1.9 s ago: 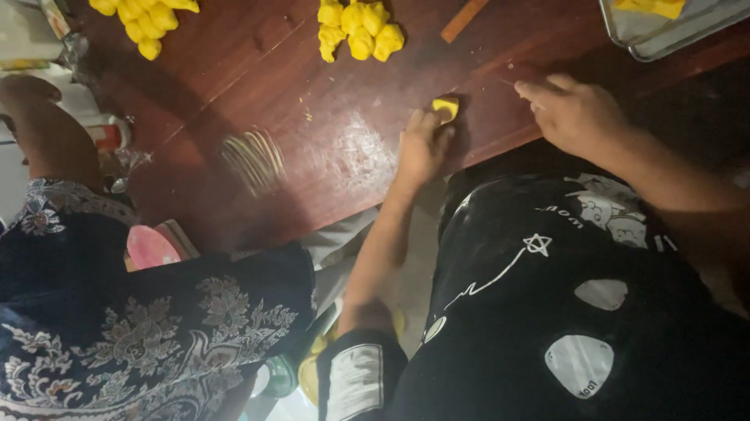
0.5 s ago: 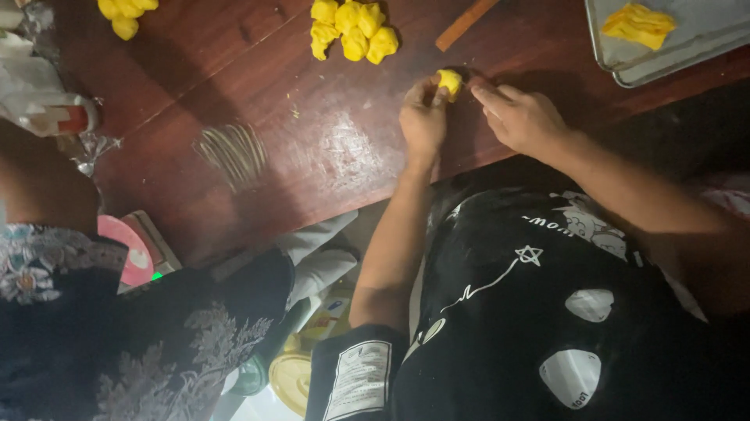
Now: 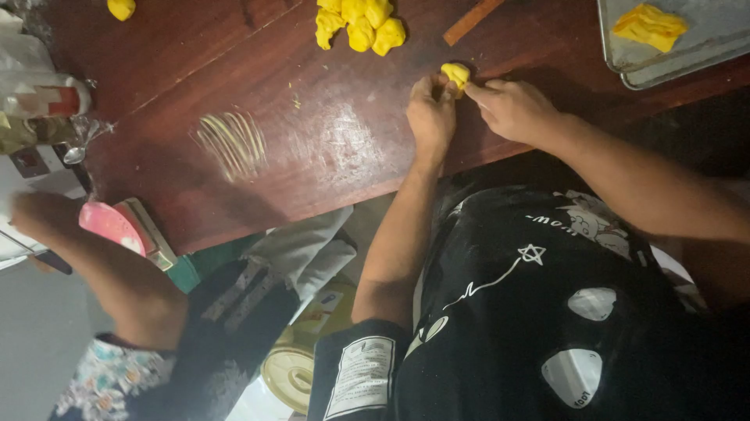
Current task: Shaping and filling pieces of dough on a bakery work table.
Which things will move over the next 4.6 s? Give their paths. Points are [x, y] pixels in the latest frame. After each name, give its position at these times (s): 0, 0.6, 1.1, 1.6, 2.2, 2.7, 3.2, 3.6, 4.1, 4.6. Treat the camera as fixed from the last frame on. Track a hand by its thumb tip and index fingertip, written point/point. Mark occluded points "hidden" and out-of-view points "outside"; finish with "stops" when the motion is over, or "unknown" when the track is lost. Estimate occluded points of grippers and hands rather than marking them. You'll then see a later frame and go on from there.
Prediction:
yellow dough piece: [456, 77] [457, 76] [492, 79] [560, 60] outside outside hidden hidden hidden outside
yellow utility knife: [505, 66] [529, 38] [514, 40] stops
yellow dough piece: hidden hidden outside outside outside outside outside outside outside [424, 23]
left hand: [450, 84]/[443, 81] [464, 90]/[444, 69] [470, 79]/[479, 60] [549, 50]/[552, 36] [448, 73]/[438, 65] [452, 79]/[446, 72] [399, 49]/[372, 29] [376, 19]/[346, 3] outside [412, 23]/[420, 10]
right hand: [484, 107]/[469, 83] [486, 62]/[479, 37] [508, 72]/[507, 50] [586, 46]/[572, 38] outside outside outside [653, 15]/outside [577, 19]/outside [444, 26]/[439, 19]

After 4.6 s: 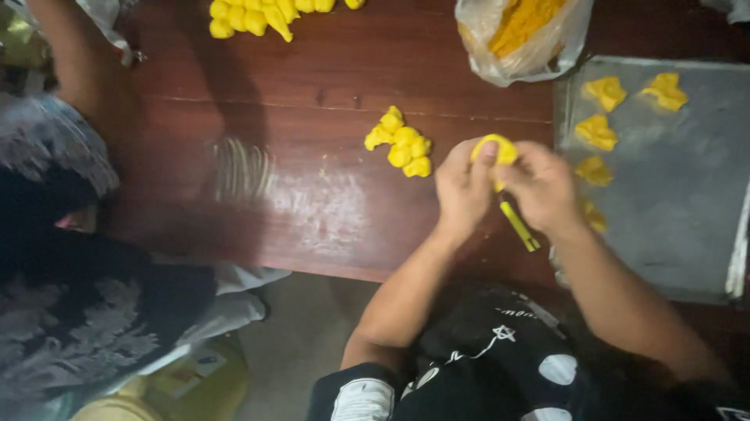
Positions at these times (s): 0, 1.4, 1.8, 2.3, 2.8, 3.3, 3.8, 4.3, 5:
yellow utility knife: [516, 221] [516, 221] [516, 221] [516, 221] [516, 221] [516, 221] [516, 221] [516, 221] [556, 117]
yellow dough piece: [495, 154] hidden hidden [507, 137] [549, 82] [520, 95] [514, 109] [495, 120] [492, 145]
pinch of orange filling: hidden hidden hidden outside [556, 82] [535, 94] [515, 106] hidden hidden
left hand: [492, 150]/[495, 145] [514, 143]/[515, 123] [540, 122]/[544, 103] [491, 138]/[492, 125] [528, 75]/[538, 72] [511, 101]/[509, 84] [491, 146]/[503, 96] [485, 136]/[492, 121] [497, 117]/[475, 95]
right hand: [504, 165]/[500, 159] [528, 9]/[525, 13] [532, 20]/[526, 19] outside [560, 86]/[564, 56] [530, 103]/[531, 82] [529, 139]/[521, 83] [496, 135]/[494, 128] [555, 124]/[552, 98]

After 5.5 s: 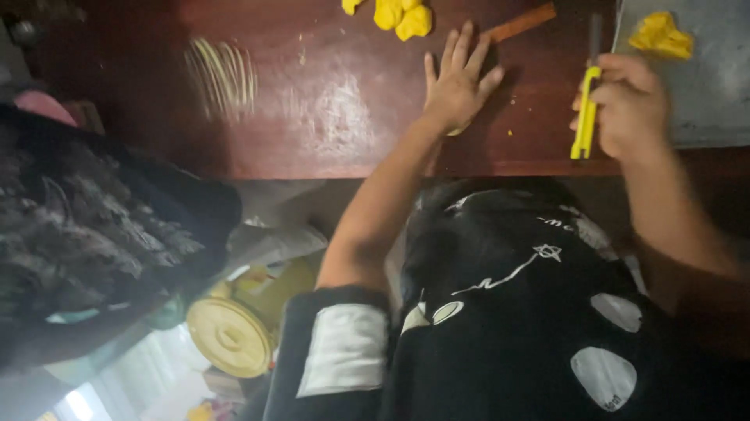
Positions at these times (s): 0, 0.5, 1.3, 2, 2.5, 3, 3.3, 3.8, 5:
yellow utility knife: [587, 94] [569, 112] [539, 105] [543, 104] [531, 109] [522, 105] [500, 106] [474, 99] [525, 126]
yellow dough piece: [456, 127] [437, 88] [435, 96] [441, 82] [441, 86] [441, 86] [454, 79] [464, 86] [456, 111]
left hand: [497, 81]/[485, 41] [434, 51]/[407, 23] [423, 93]/[408, 81] [444, 105]/[444, 84] [447, 33]/outside [445, 29]/outside [445, 85]/[454, 64] [455, 98]/[470, 69] [462, 93]/[462, 87]
right hand: [594, 86]/[595, 58] [561, 94]/[563, 79] [531, 109]/[532, 84] [534, 112]/[533, 86] [527, 120]/[525, 96] [516, 126]/[514, 100] [491, 133]/[491, 109] [483, 123]/[475, 102] [529, 145]/[529, 119]

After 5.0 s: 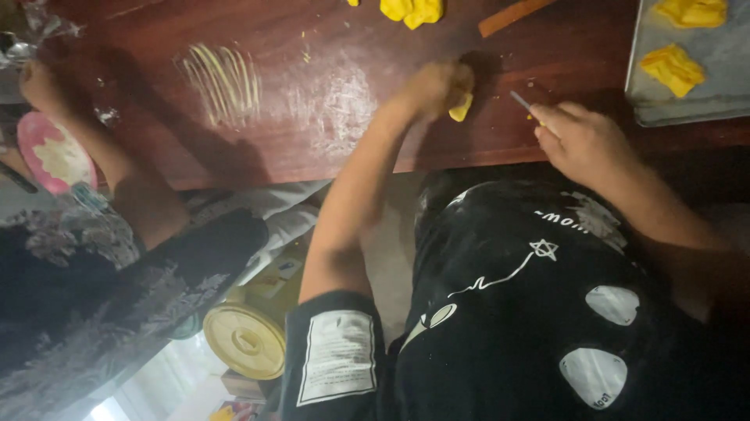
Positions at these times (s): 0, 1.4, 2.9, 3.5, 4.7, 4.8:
yellow utility knife: [532, 112] [513, 118] [555, 43] stops
yellow dough piece: [461, 105] [474, 83] outside outside outside outside
left hand: [466, 85]/[466, 80] [460, 96]/[456, 92] [606, 53]/[583, 32] [538, 128]/[520, 122] [547, 107]/[529, 98] [542, 110]/[526, 101]
right hand: [538, 131]/[536, 105] [520, 135]/[512, 113] outside outside outside outside

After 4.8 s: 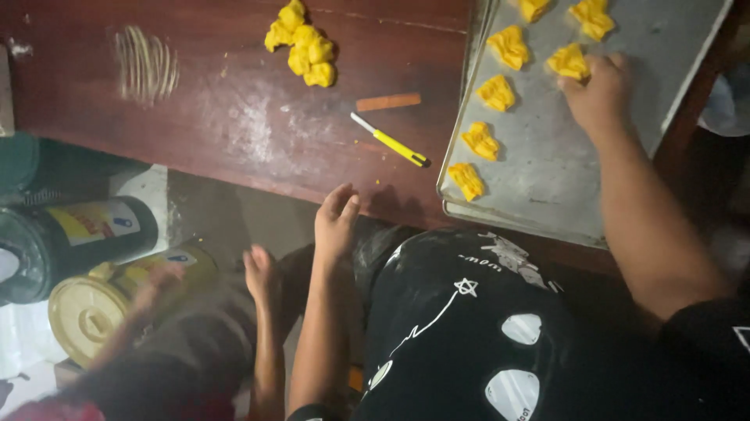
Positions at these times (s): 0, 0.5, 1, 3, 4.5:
yellow utility knife: [391, 141] [391, 141] [352, 139] [323, 145] [323, 145]
yellow dough piece: [568, 62] [516, 67] stops
yellow dough piece: [277, 36] [277, 36] [252, 22] [277, 140] [298, 160]
left hand: [354, 199]/[348, 186] [331, 178]/[305, 153] [230, 9]/outside [265, 137]/[276, 130] [260, 193]/[270, 135]
right hand: [560, 81]/[584, 56] [448, 155]/[457, 138] [340, 166]/[346, 137] unknown

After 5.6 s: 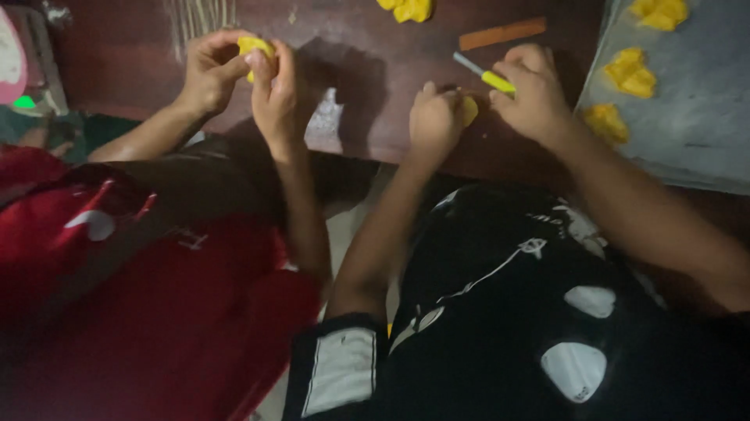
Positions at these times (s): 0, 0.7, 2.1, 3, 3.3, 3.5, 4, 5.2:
yellow utility knife: [497, 81] [572, 89] [547, 130] [520, 118] hidden hidden hidden [504, 98]
yellow dough piece: [465, 111] hidden [444, 93] [455, 95] [457, 82] stops
left hand: [460, 101]/[459, 85] [457, 95]/[448, 61] [446, 117]/[448, 99] [455, 94]/[453, 82] [452, 93]/[459, 70] [456, 92]/[465, 65] [453, 75]/[471, 47] [455, 79]/[440, 75]
right hand: [494, 93]/[494, 72] [574, 67]/[579, 43] [541, 120]/[542, 108] [523, 138]/[522, 118] [505, 118]/[498, 96] [492, 113]/[477, 92] [523, 138]/[517, 120] [505, 124]/[505, 98]

